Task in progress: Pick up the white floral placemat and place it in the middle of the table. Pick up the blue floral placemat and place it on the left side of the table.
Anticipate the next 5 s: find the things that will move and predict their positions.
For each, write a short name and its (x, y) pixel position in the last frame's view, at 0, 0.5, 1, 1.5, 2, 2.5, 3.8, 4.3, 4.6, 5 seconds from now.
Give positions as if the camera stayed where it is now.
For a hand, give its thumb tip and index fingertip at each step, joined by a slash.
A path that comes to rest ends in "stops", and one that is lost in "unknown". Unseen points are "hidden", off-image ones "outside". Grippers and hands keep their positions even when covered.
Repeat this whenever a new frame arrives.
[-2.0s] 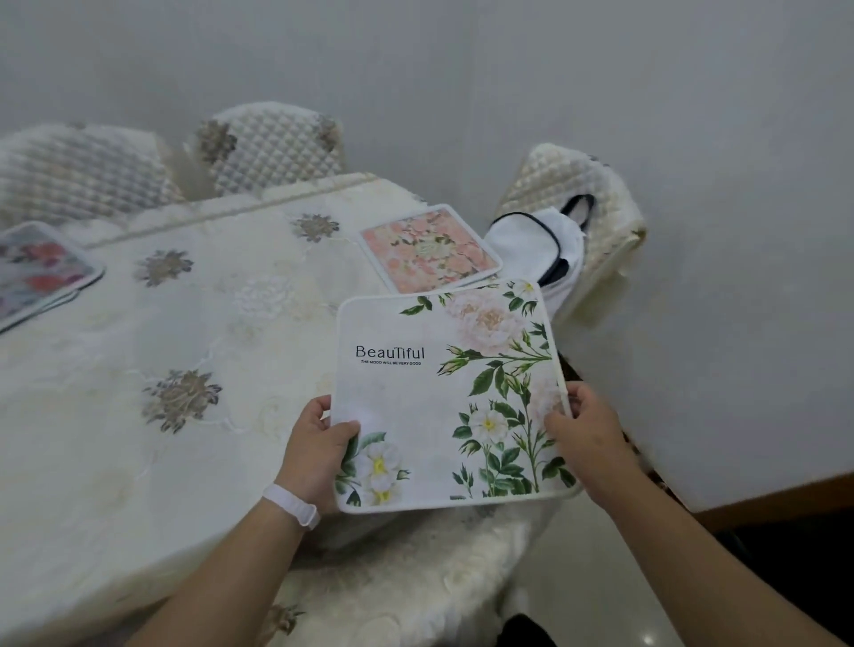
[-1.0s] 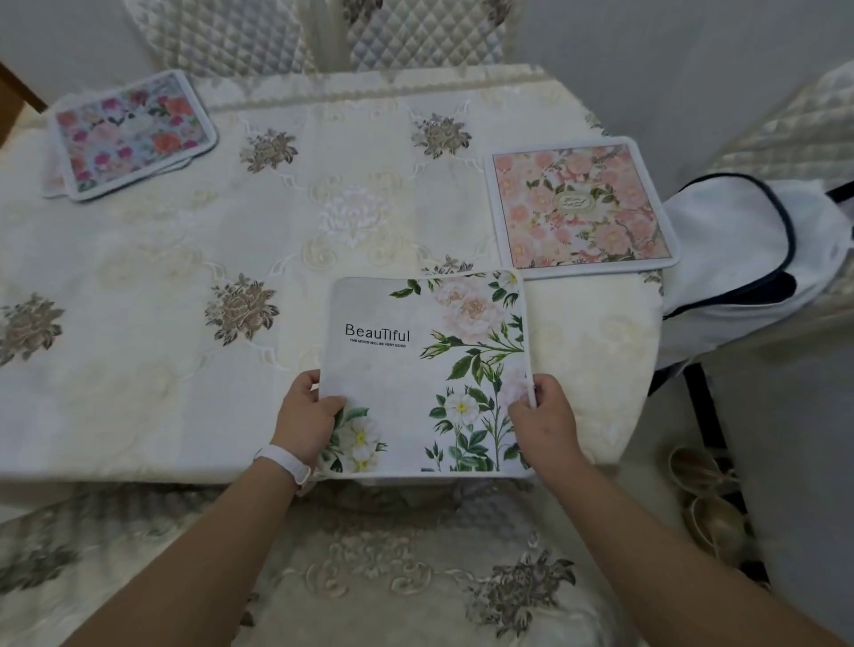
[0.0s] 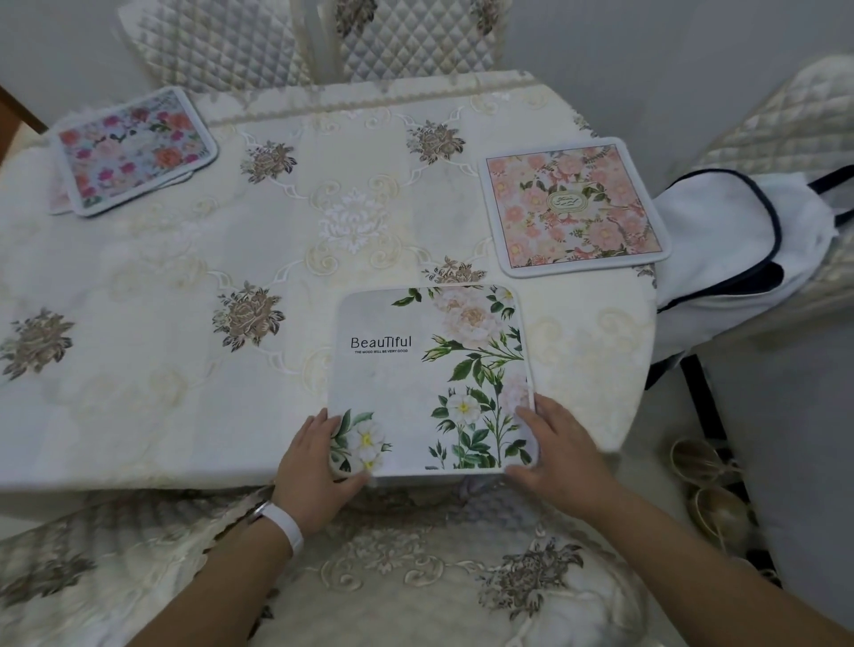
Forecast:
left hand: (369, 475)/(336, 419) (369, 484)/(339, 426) (362, 490)/(342, 437) (265, 599)/(249, 557) outside outside outside outside outside outside
right hand: (503, 466)/(519, 402) (504, 469)/(520, 401) (505, 468)/(516, 407) (418, 478)/(405, 441) outside outside outside outside outside outside

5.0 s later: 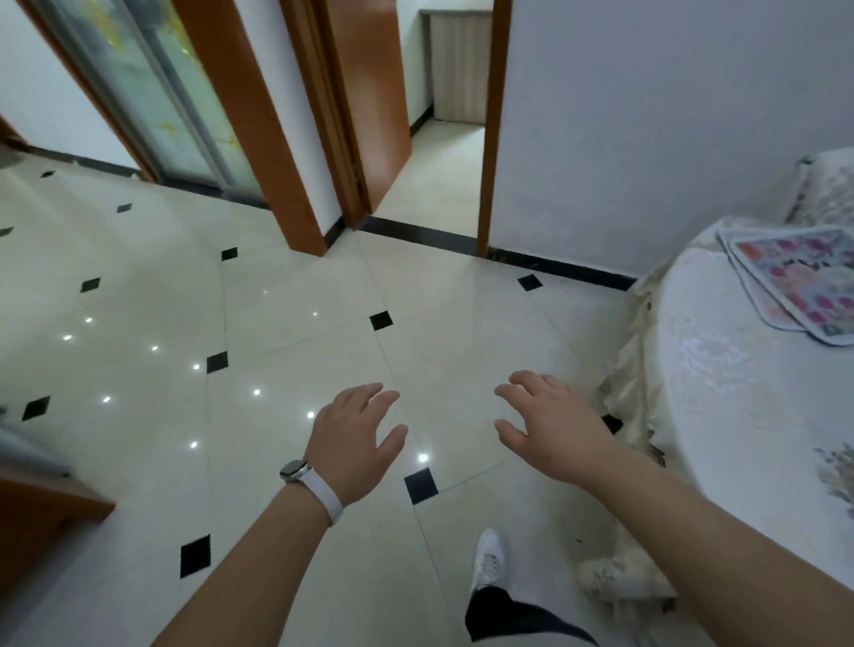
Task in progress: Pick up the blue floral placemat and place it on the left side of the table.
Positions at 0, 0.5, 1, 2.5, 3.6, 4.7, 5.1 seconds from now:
left hand: (400, 426)/(392, 398) (479, 279)/(473, 268) (478, 180)/(482, 179) (782, 178)/(790, 190) outside outside outside
right hand: (498, 421)/(498, 390) (552, 281)/(555, 267) (541, 194)/(553, 190) (784, 242)/(805, 253) (785, 256)/(792, 277) (801, 263)/(807, 273) (786, 271)/(794, 279)

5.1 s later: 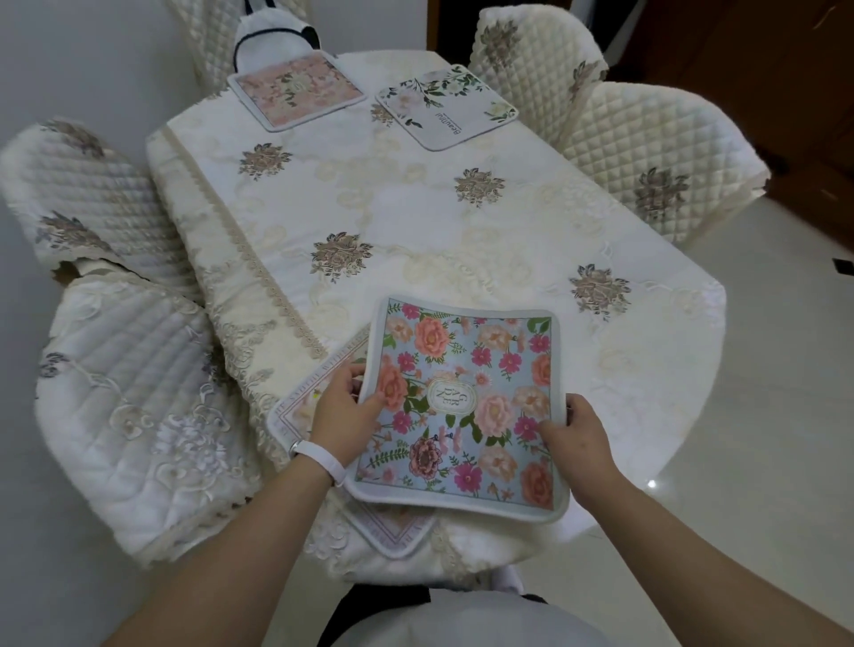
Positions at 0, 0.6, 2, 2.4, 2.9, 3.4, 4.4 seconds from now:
blue floral placemat: (459, 406) (675, 444) outside outside outside outside (787, 26)
left hand: (383, 390)/(379, 371) (570, 421)/(558, 400) outside outside outside outside (751, 61)/(750, 60)
right hand: (542, 418)/(544, 405) (747, 454)/(749, 435) outside outside outside outside (783, 32)/(785, 20)

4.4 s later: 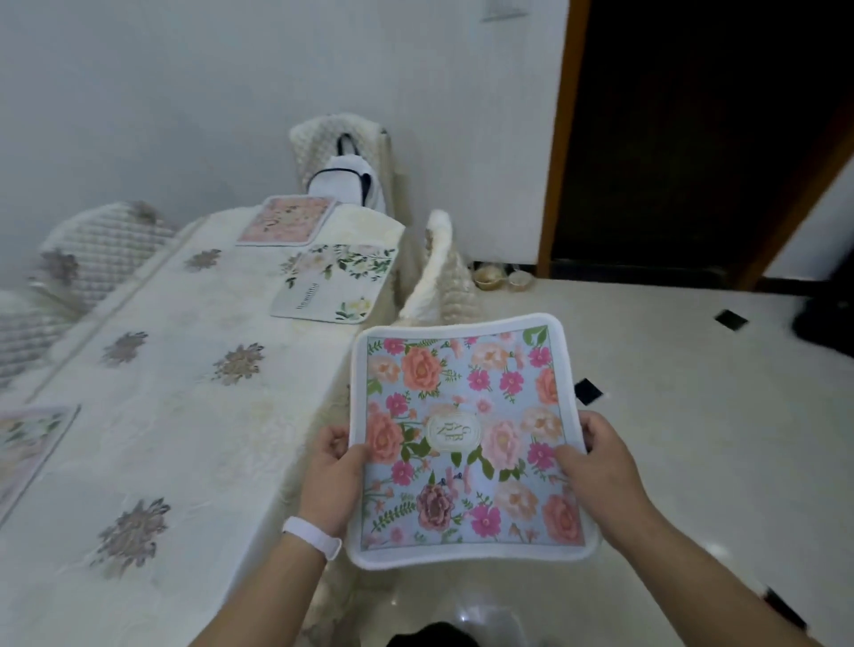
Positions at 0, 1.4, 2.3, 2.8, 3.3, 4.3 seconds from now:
blue floral placemat: (463, 438) (259, 445) (265, 446) (275, 433) (265, 433) (260, 446)
left hand: (370, 443)/(363, 441) (185, 502)/(178, 505) (258, 487)/(255, 493) (212, 490)/(207, 501) (210, 484)/(208, 485) (292, 496)/(240, 514)
right hand: (557, 445)/(555, 428) (288, 384)/(283, 379) (309, 402)/(302, 398) (310, 383)/(306, 381) (290, 369)/(285, 366) (333, 397)/(304, 384)

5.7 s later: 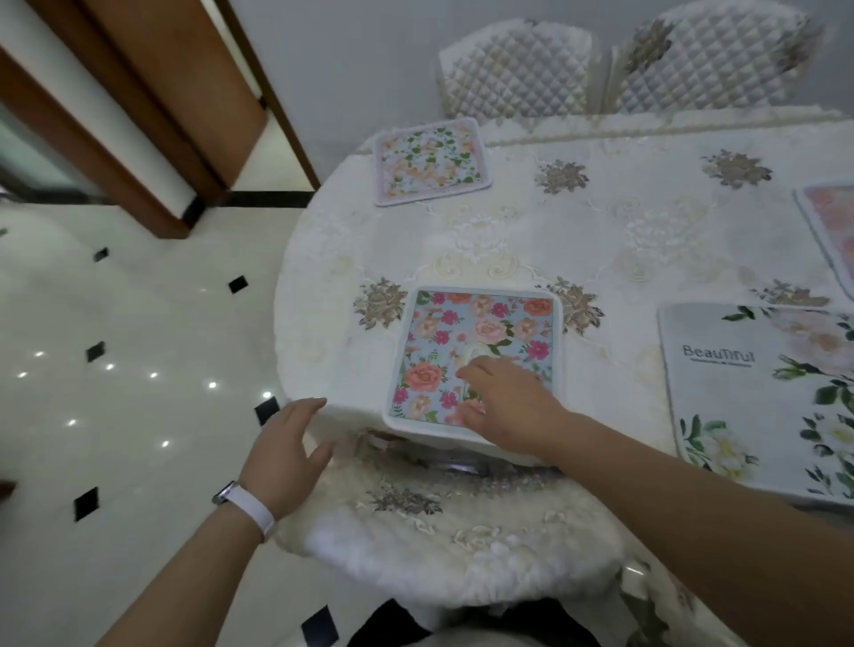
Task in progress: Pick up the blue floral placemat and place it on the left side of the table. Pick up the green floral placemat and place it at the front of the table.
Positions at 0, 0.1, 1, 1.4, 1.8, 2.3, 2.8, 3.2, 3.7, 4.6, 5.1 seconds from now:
left hand: (331, 445)/(322, 406) (310, 446)/(300, 411) outside outside outside (3, 292)/(17, 286) (75, 197)/(90, 194) (125, 124)/(143, 124) (206, 74)/(216, 74) outside outside/(426, 4)
right hand: (460, 400)/(458, 368) (428, 398)/(424, 369) (34, 509)/(84, 466) outside/(10, 436) (33, 362)/(47, 345) (77, 251)/(89, 240) (129, 170)/(145, 164) (172, 121)/(189, 117) (250, 62)/(262, 62) outside (400, 10)/(414, 16)

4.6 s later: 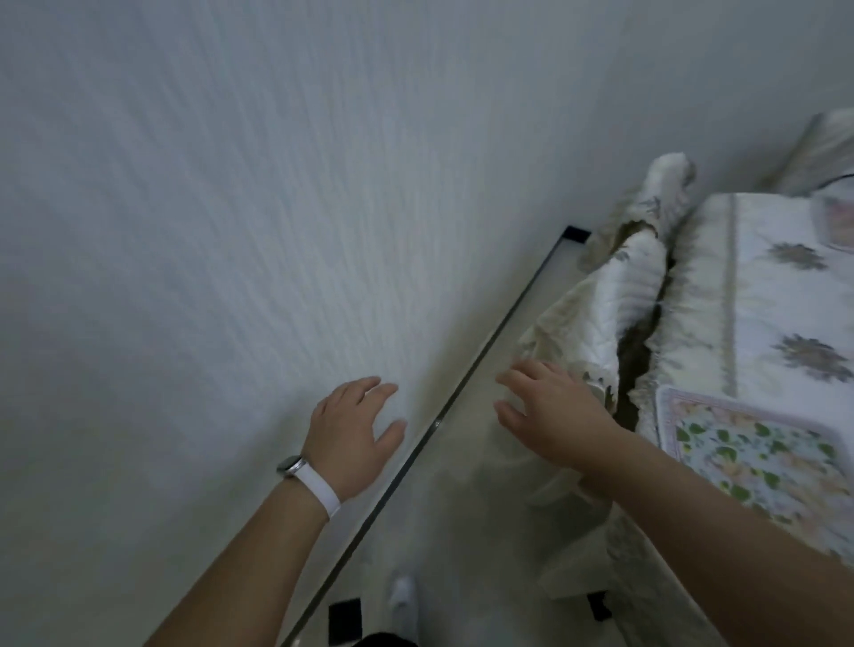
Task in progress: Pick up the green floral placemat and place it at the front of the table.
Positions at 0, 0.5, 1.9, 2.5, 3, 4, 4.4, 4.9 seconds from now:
green floral placemat with pink border: (763, 470) (763, 470) (763, 470) (758, 475) (762, 459) (740, 381) stops
left hand: (401, 420)/(392, 392) (484, 346)/(482, 330) (709, 382)/(723, 390) (729, 387)/(728, 390) (718, 380)/(726, 384) (718, 319)/(724, 326) (708, 323)/(719, 326) (674, 324)/(723, 326)
right hand: (497, 401)/(495, 374) (579, 376)/(587, 362) (747, 510)/(758, 530) (756, 536)/(781, 583) (733, 509)/(743, 518) (698, 419)/(712, 420) (689, 407)/(711, 433) (655, 380)/(707, 420)

